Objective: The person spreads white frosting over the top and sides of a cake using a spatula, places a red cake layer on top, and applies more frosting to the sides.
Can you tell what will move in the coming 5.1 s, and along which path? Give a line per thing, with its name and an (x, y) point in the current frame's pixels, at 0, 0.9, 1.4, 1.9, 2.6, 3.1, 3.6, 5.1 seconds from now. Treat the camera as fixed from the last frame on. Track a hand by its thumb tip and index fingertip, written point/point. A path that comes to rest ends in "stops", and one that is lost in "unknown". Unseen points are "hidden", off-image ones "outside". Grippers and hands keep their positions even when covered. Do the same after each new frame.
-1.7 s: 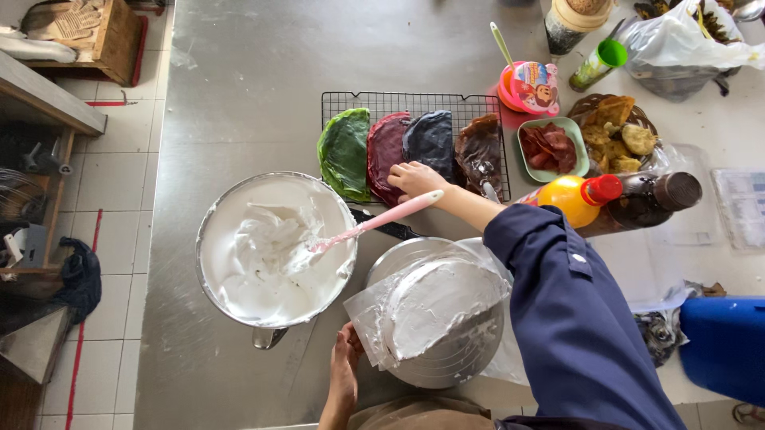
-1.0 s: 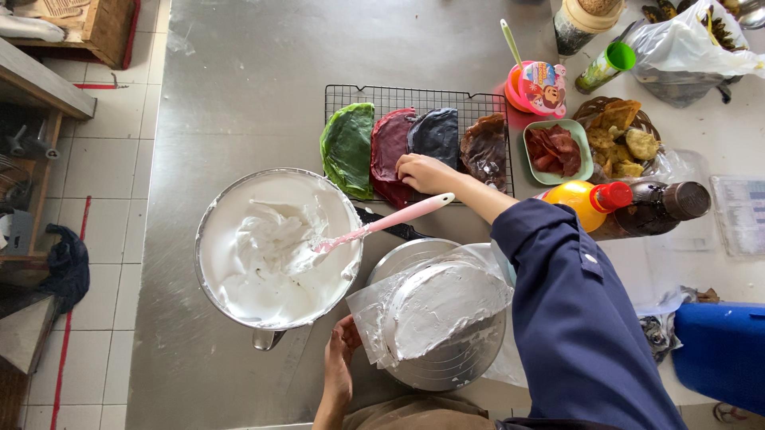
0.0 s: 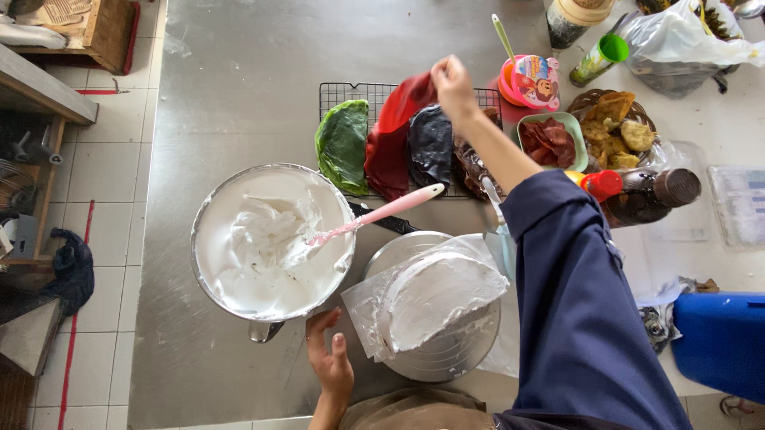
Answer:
red half-moon crepe layer: (394, 125) (503, 284) (469, 298) (449, 317) (450, 297) (459, 291) (463, 303) (460, 304)
white frosted half cake on plastic sheet: (435, 296) (435, 296) (435, 296) (435, 296) (435, 296) (435, 296) (435, 296) (457, 308)
left hand: (336, 333)/(332, 312) (487, 308)/(487, 274) (434, 316)/(458, 289) (405, 322)/(405, 313) (406, 322)/(401, 326) (416, 322)/(408, 325) (415, 325)/(403, 335) (427, 357)/(400, 347)
right hand: (432, 69)/(432, 75) (497, 334)/(494, 324) (508, 306)/(485, 279) (512, 291)/(501, 285) (483, 258)/(481, 254) (498, 256)/(500, 253) (506, 283)/(511, 279) (512, 276)/(523, 269)

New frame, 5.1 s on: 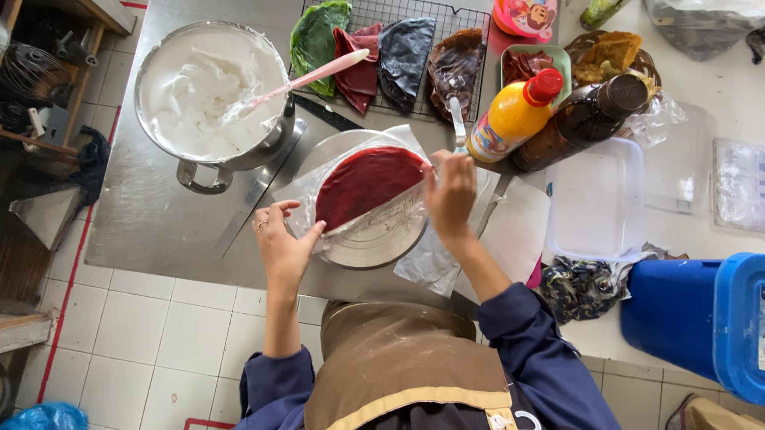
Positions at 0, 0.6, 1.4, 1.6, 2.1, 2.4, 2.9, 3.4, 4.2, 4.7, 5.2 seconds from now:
red half-moon crepe layer: (365, 183) (363, 179) (376, 169) (377, 168) (372, 174) (371, 175) (347, 177) stops
pink silicone spatula: (296, 84) (296, 84) (296, 84) (296, 84) (296, 84) (296, 84) (295, 88) (301, 112) (307, 116) (402, 199) (326, 162)
round metal cake turntable: (363, 201) (363, 198) (364, 199) (364, 199) (364, 199) (364, 199) (364, 199) (364, 199) (364, 199) (345, 193) (326, 190)
left hand: (321, 224)/(296, 206) (311, 207)/(288, 181) (372, 203)/(358, 168) (378, 203)/(357, 167) (378, 205)/(354, 167) (387, 197)/(364, 156) (348, 199)/(319, 157) (236, 166)/(169, 152) (241, 193)/(188, 177) (289, 208)/(302, 201) (264, 209)/(251, 198)
right hand: (421, 164)/(433, 158) (355, 259)/(336, 229) (373, 192)/(371, 157) (376, 189)/(371, 157) (381, 185)/(377, 151) (364, 123)/(354, 83) (303, 74)/(299, 66) (282, 96)/(312, 96) (314, 122)/(322, 133) (421, 223)/(424, 225) (351, 177)/(346, 167)

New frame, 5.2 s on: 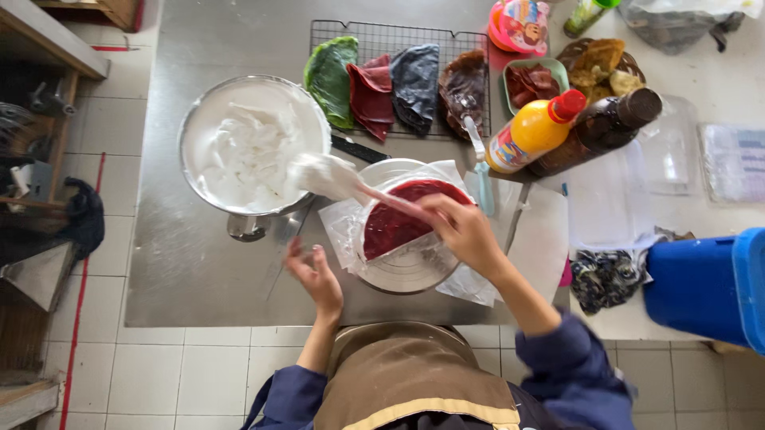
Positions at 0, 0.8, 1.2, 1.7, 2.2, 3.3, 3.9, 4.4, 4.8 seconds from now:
pink silicone spatula: (378, 196) (345, 179) (446, 228) (455, 235) (510, 185) (344, 143) stops
blue-handled offset spatula: (480, 165) (480, 165) (480, 165) (480, 165) (480, 165) (481, 162) (470, 230) (453, 228) (427, 255)
left hand: (317, 249)/(298, 238) (300, 243)/(257, 239) (337, 250)/(354, 246) (340, 249)/(357, 246) (343, 250)/(356, 244) (343, 248)/(348, 235) (343, 254)/(350, 240) (353, 253)/(355, 241) (354, 253)/(356, 240)
right hand: (428, 214)/(422, 204) (393, 185)/(390, 191) (483, 249)/(484, 247) (489, 254)/(494, 250) (548, 213)/(552, 209) (477, 197)/(491, 185) (486, 238)/(490, 222) (461, 242)/(463, 239) (447, 262)/(447, 254)

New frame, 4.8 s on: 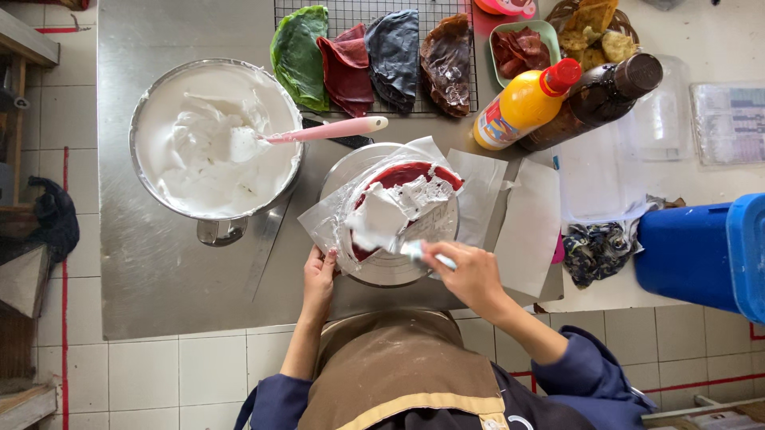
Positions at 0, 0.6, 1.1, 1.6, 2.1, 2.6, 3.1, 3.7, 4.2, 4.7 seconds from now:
blue-handled offset spatula: (408, 247) (425, 220) (399, 265) (422, 224) (404, 264) (417, 225) (402, 237) (412, 228) (410, 236) (417, 216)
right hand: (428, 255)/(428, 246) (437, 236)/(439, 233) (422, 264)/(425, 259) (432, 243)/(436, 235) (423, 269)/(424, 259) (427, 242)/(426, 229) (418, 244)/(420, 234) (427, 234)/(433, 231) (427, 241)/(427, 233) (431, 226)/(431, 216)

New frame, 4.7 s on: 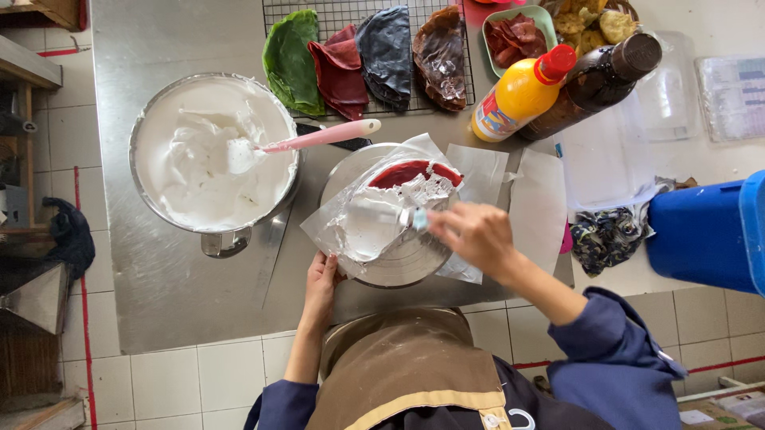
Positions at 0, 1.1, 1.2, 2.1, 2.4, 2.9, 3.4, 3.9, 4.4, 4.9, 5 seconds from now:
blue-handled offset spatula: (415, 219) (409, 237) (420, 222) (437, 219) (417, 247) (460, 193) (450, 199) (467, 189) (440, 188) (436, 186) (418, 209)
left hand: (332, 255)/(340, 244) (359, 278)/(370, 285) (358, 278)/(370, 285) (341, 267)/(350, 271) (342, 267)/(352, 268) (341, 269)/(351, 271) (345, 271)/(355, 272) (345, 270)/(356, 276) (350, 273)/(362, 274) stops
right hand: (430, 228)/(429, 219) (427, 235)/(433, 235) (433, 232)/(440, 231) (451, 235)/(456, 229) (441, 253)/(442, 245) (469, 210)/(474, 205) (464, 209)/(470, 204) (478, 199)/(486, 198) (445, 204)/(453, 196) (446, 202)/(453, 198) (436, 213)/(444, 211)

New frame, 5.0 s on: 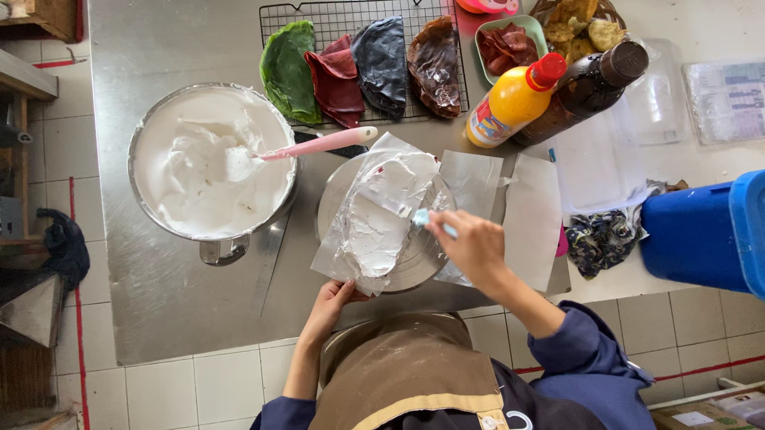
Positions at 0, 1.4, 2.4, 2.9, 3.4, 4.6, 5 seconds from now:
blue-handled offset spatula: (416, 215) (437, 190) (456, 194) (412, 209) (404, 264) (398, 266) (411, 255)
left hand: (351, 280)/(363, 285) (360, 287)/(374, 295) (358, 284)/(370, 292) (354, 282)/(364, 289) (339, 273)/(349, 264) (310, 269)/(336, 258) (316, 270)/(339, 262)
right hand: (433, 219)/(441, 217) (443, 207)/(453, 206) (464, 209)/(469, 207) (425, 217)/(433, 214) (421, 268)/(428, 263) (414, 274)/(417, 265) (429, 257)/(430, 249)

